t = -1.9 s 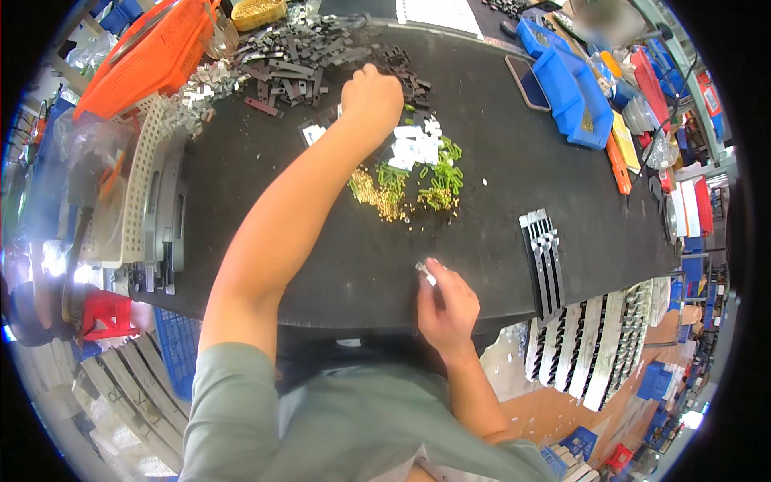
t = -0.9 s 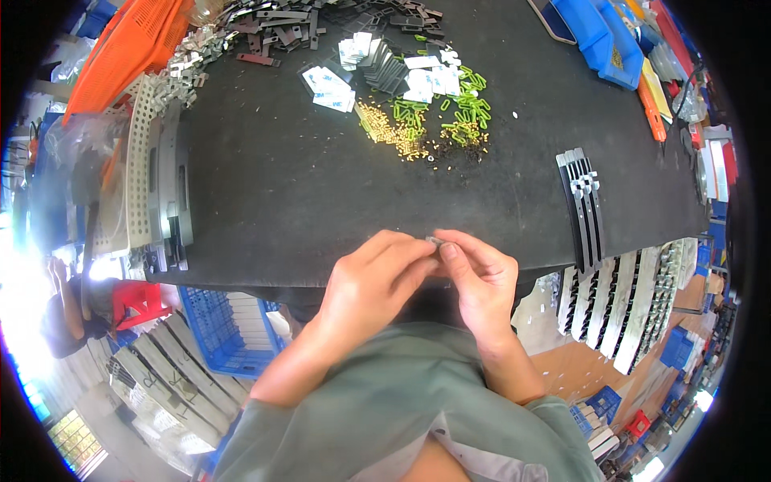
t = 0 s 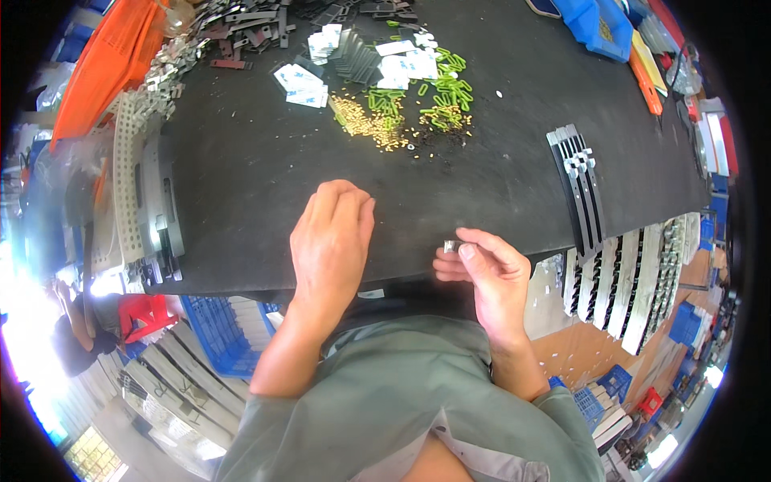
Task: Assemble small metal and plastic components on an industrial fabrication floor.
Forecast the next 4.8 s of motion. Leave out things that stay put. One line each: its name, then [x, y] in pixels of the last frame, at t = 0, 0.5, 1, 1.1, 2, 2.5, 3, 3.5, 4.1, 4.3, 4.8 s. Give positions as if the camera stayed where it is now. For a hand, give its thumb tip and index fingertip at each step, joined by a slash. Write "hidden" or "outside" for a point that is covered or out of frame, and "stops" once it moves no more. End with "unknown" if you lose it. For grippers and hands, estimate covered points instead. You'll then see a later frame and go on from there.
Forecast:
small silver metal latch piece: [453, 247] [464, 234] [466, 234] [469, 232] [445, 268] [466, 221] [451, 208] [448, 209] [448, 212] [453, 209] [455, 217]
left hand: [369, 202]/[363, 193] [399, 171]/[396, 165] [442, 244]/[452, 237] [441, 244]/[454, 233] [427, 264]/[429, 254] [375, 166]/[371, 155] [372, 147]/[364, 141] [361, 152]/[354, 144] [374, 160]/[364, 155] [388, 173]/[385, 167] [434, 225]/[436, 217]
right hand: [466, 248]/[455, 232] [467, 240]/[460, 222] [469, 239]/[457, 222] [470, 237]/[459, 221] [443, 280]/[444, 256] [470, 229]/[466, 212] [463, 219]/[459, 203] [459, 222]/[455, 208] [457, 224]/[454, 208] [452, 224]/[453, 201] [448, 237]/[455, 208]

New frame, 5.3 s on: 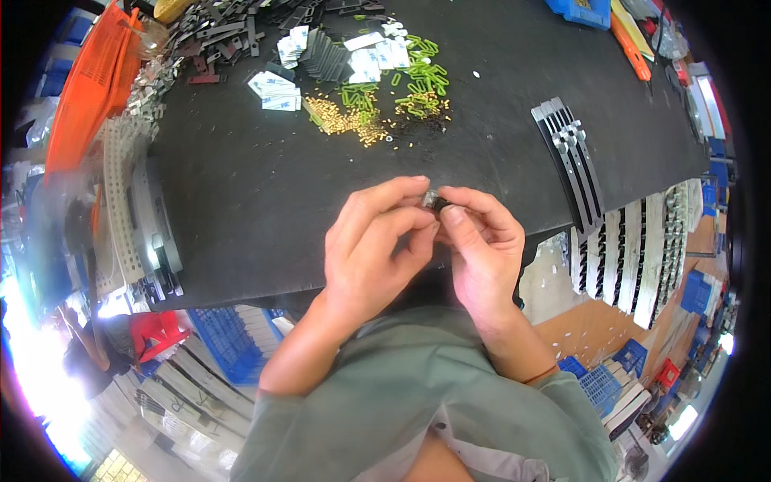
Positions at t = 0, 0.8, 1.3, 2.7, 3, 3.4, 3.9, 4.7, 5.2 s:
small silver metal latch piece: [435, 201] [435, 196] [427, 206] [433, 199] [433, 199] [402, 202] [395, 213] [453, 209] [459, 192]
thin flat metal strip: hidden hidden hidden [300, 234] [308, 230] [374, 222] [380, 224] [399, 220] [408, 198]
left hand: [422, 218]/[420, 214] [339, 159]/[336, 132] [198, 100]/[185, 100] [279, 261]/[272, 252] [310, 247]/[293, 221] [364, 236]/[363, 210] [372, 236]/[371, 208] [317, 177]/[305, 151] [270, 20]/[270, 14]
right hand: [448, 218]/[444, 191] [434, 206]/[427, 190] [428, 209]/[421, 196] [432, 203]/[428, 188] [432, 204]/[428, 188] [403, 208]/[395, 192] [397, 220]/[388, 204] [448, 210]/[445, 201] [457, 193]/[452, 184]

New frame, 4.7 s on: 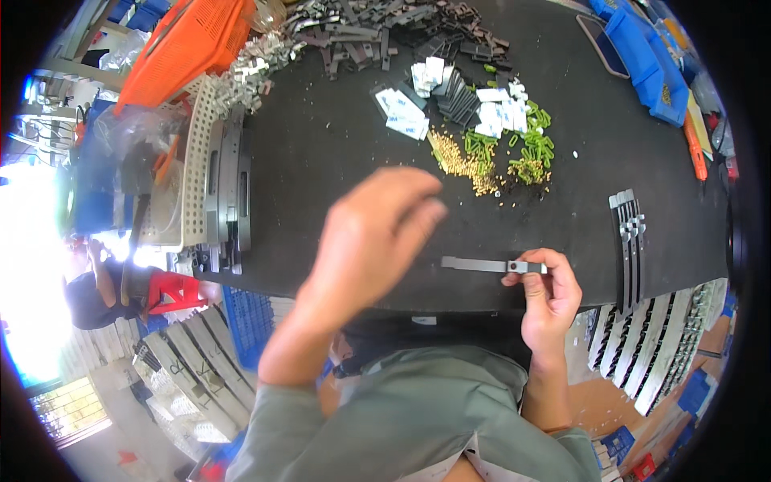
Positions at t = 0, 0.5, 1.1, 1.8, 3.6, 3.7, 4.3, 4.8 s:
small silver metal latch piece: [530, 268] [535, 253] [537, 251] [542, 252] [544, 252] [542, 250] [543, 251] [594, 251]
thin flat metal strip: [482, 265] [492, 247] [492, 244] [495, 244] [500, 250] [499, 249] [499, 248] [558, 236]
black plastic slider: hidden hidden hidden hidden [456, 246] [455, 246] [455, 242] [518, 218]
left hand: [436, 209]/[429, 182] [400, 38]/[399, 32] [398, 119]/[406, 108] [408, 170]/[405, 159] [278, 196]/[273, 183] [244, 190]/[237, 182] [200, 175]/[192, 160] [334, 249]/[341, 231]
right hand: [526, 267]/[526, 259] [534, 253]/[532, 244] [537, 252]/[535, 242] [538, 255]/[538, 242] [544, 253]/[541, 243] [542, 252]/[539, 242] [541, 253]/[539, 241] [595, 255]/[594, 240]

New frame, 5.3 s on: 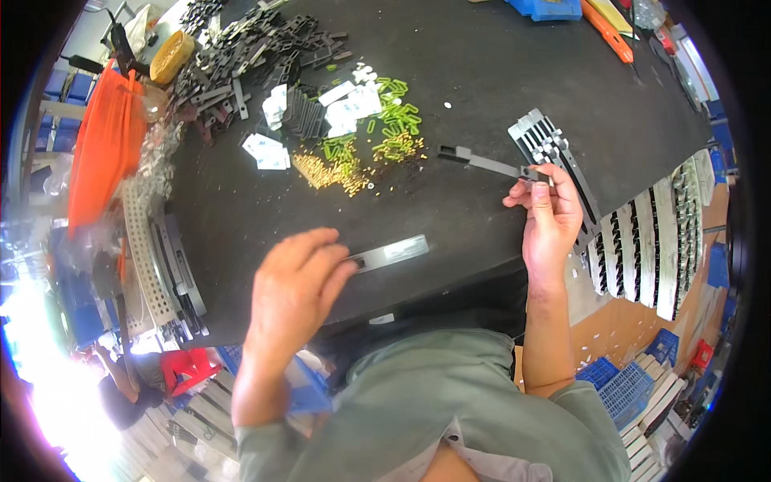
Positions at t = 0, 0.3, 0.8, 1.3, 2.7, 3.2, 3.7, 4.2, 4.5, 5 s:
small silver metal latch piece: [537, 177] [533, 178] [532, 178] [533, 174] [543, 175] [514, 221] [491, 228] [487, 230] [484, 232] [498, 231]
thin flat metal strip: [494, 165] [487, 168] [483, 167] [485, 164] [500, 162] [457, 228] [440, 244] [438, 246] [436, 247] [454, 244]
long slotted metal housing: [355, 261] [354, 265] [354, 265] [354, 265] [359, 262] [331, 252] [325, 267] [335, 267] [334, 269] [349, 274]
left hand: [344, 262]/[340, 250] [365, 121]/[367, 111] [384, 100]/[378, 95] [348, 107]/[347, 96] [349, 285]/[359, 269] [317, 264]/[314, 259] [311, 281]/[310, 272] [319, 282]/[318, 273] [321, 283]/[319, 274] [346, 286]/[337, 280]
right hand: [540, 181]/[535, 166] [535, 181]/[530, 169] [530, 180]/[526, 166] [534, 179]/[529, 165] [542, 179]/[539, 161] [513, 225]/[509, 208] [491, 233]/[485, 219] [484, 234]/[480, 220] [480, 234]/[475, 221] [495, 233]/[491, 220]

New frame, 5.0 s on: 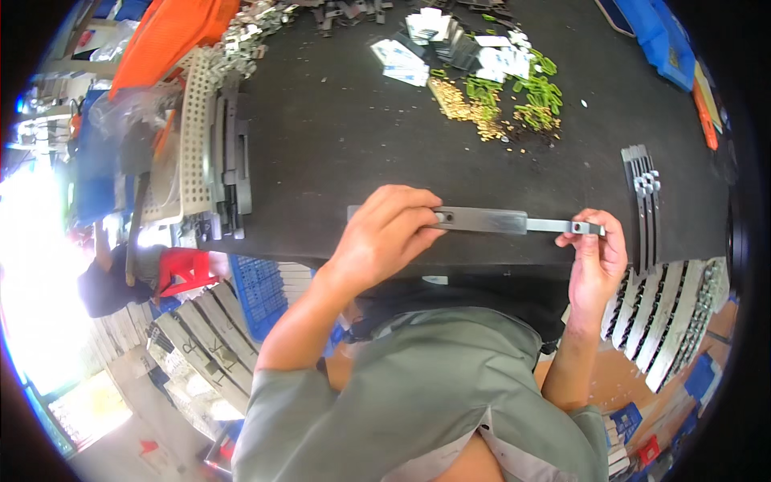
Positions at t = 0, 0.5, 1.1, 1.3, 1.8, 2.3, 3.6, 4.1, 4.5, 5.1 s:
small silver metal latch piece: [590, 229] [576, 223] [574, 227] [553, 232] hidden hidden [507, 207] [507, 207] [507, 207] [501, 206]
thin flat metal strip: [548, 225] [531, 219] [531, 223] hidden hidden hidden hidden hidden hidden hidden
long slotted metal housing: [441, 218] [430, 215] [429, 215] [451, 223] [501, 235] [495, 250] [468, 198] [468, 198] [468, 198] [484, 195]
black adhesive pad: hidden hidden hidden hidden hidden hidden [495, 223] [514, 248] [515, 279] [497, 187]
white backing paper: hidden hidden hidden hidden hidden hidden hidden hidden [522, 275] [559, 271]
left hand: [432, 230]/[430, 220] [497, 232]/[519, 184] [416, 229]/[419, 213] [433, 235]/[434, 223] [478, 252]/[501, 230] [460, 266]/[449, 254] [478, 232]/[480, 215] [492, 266]/[507, 242] [499, 307]/[514, 275] [467, 214]/[484, 190]
right hand: [588, 229]/[588, 217] [576, 225]/[576, 210] [572, 229]/[574, 215] [553, 235]/[555, 220] [559, 253]/[562, 230] [580, 262]/[584, 236] [512, 224]/[505, 230] [517, 257]/[517, 260] [536, 284]/[533, 289] [407, 264]/[420, 207]

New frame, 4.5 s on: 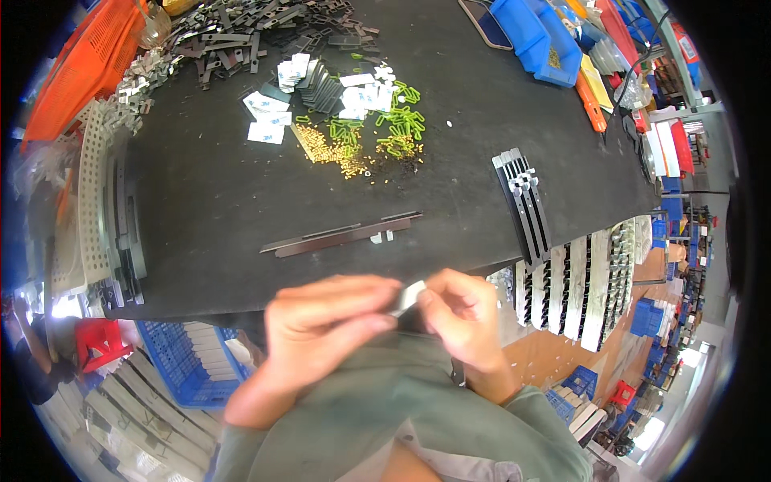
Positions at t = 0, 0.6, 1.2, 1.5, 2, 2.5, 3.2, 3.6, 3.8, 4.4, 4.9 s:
long slotted metal housing: [345, 235] [363, 228] [346, 253] [364, 246] [400, 254] [493, 223] [517, 197] stops
black adhesive pad: [399, 301] [366, 221] [396, 244] [401, 241] [442, 227] hidden hidden hidden hidden hidden hidden
white backing paper: [412, 294] [452, 282] stops
left hand: [391, 329]/[396, 298] [342, 251]/[353, 227] [378, 266]/[386, 243] [360, 259]/[372, 223] [362, 286]/[373, 254] [361, 263]/[365, 233] [387, 253]/[390, 237] [392, 256]/[398, 242] [387, 264]/[393, 248] [385, 267]/[392, 250] [383, 256]/[388, 244]
right hand: [425, 300]/[424, 305] [300, 305]/[303, 249] [306, 294]/[297, 250] [310, 312]/[306, 257] [389, 297]/[398, 266] [486, 244]/[501, 238] [542, 215]/[569, 223] [554, 211]/[568, 221] [551, 205]/[564, 214] [520, 198]/[552, 187] [548, 190]/[574, 168]

